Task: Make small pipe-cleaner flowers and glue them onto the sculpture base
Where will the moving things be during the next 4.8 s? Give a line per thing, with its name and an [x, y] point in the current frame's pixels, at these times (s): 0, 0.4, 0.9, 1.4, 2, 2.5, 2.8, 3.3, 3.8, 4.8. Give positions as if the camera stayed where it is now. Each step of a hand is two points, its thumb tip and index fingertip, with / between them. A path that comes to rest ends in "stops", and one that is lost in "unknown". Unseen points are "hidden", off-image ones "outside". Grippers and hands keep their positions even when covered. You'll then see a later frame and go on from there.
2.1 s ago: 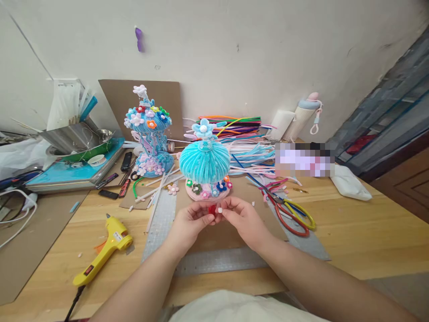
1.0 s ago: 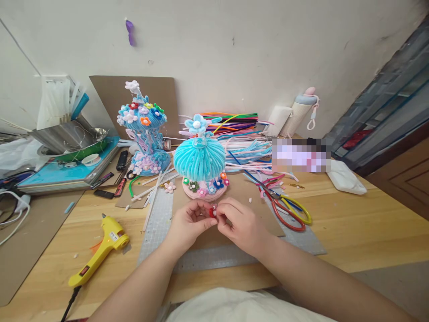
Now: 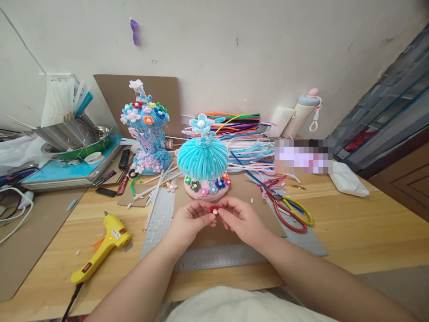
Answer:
red pipe-cleaner flower: [214, 210] [214, 209] [213, 211] [213, 210] [213, 211] [213, 209] [213, 210] [213, 207] [223, 203] [241, 197]
small white flower-center bead: [215, 211] [215, 207] [215, 207] [214, 207] [213, 211] [214, 208] [214, 208] hidden hidden [241, 197]
left hand: [217, 216]/[215, 209] [218, 213]/[217, 211] [219, 214]/[216, 215] [217, 213]/[215, 214] [214, 210]/[216, 211] [216, 212]/[216, 214] [216, 212]/[214, 215] [217, 212]/[215, 205] [183, 199]/[173, 184] unknown

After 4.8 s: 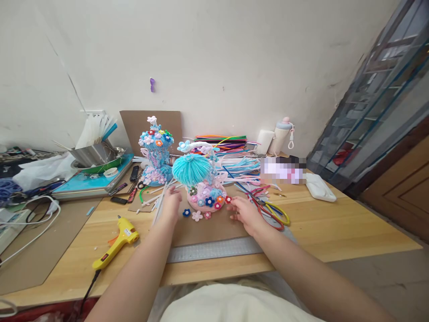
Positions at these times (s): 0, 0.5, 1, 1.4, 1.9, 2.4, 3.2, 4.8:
red pipe-cleaner flower: [228, 199] [215, 208] [215, 207] [211, 186] hidden hidden [209, 187] [208, 186]
small white flower-center bead: [228, 199] [215, 210] [215, 206] hidden hidden hidden [209, 186] hidden
right hand: [230, 201]/[229, 202] [217, 209]/[218, 211] [217, 204]/[217, 208] [212, 185]/[213, 188] [213, 186]/[214, 186] [218, 185]/[219, 187] [215, 189]/[212, 186] [216, 193]/[209, 188]

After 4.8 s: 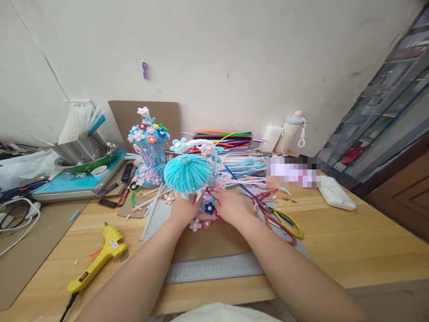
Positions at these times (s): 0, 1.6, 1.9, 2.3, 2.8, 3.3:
left hand: [200, 196]/[200, 193] [209, 185]/[209, 186] [210, 187]/[212, 187] [213, 188]/[213, 190] stops
right hand: [217, 199]/[209, 192] [230, 207]/[227, 198] stops

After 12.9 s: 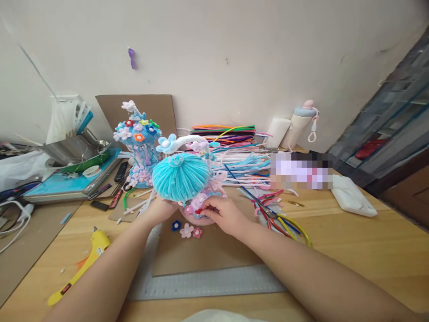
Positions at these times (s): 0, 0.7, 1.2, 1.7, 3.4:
red pipe-cleaner flower: [200, 212] [183, 252] [181, 251] [179, 258] [180, 261]
turquoise-domed pipe-cleaner sculpture with pink base: [190, 182] [183, 191] stops
yellow hot glue gun: [86, 266] [96, 266] [126, 307] [122, 309] [106, 271]
left hand: [179, 200]/[181, 197] [102, 267]/[97, 245] outside [127, 317]/[143, 310] [113, 271]/[111, 269]
right hand: [203, 212]/[201, 213] [181, 249]/[186, 251] [180, 249]/[186, 251] [177, 259]/[186, 257] [182, 258]/[185, 258]

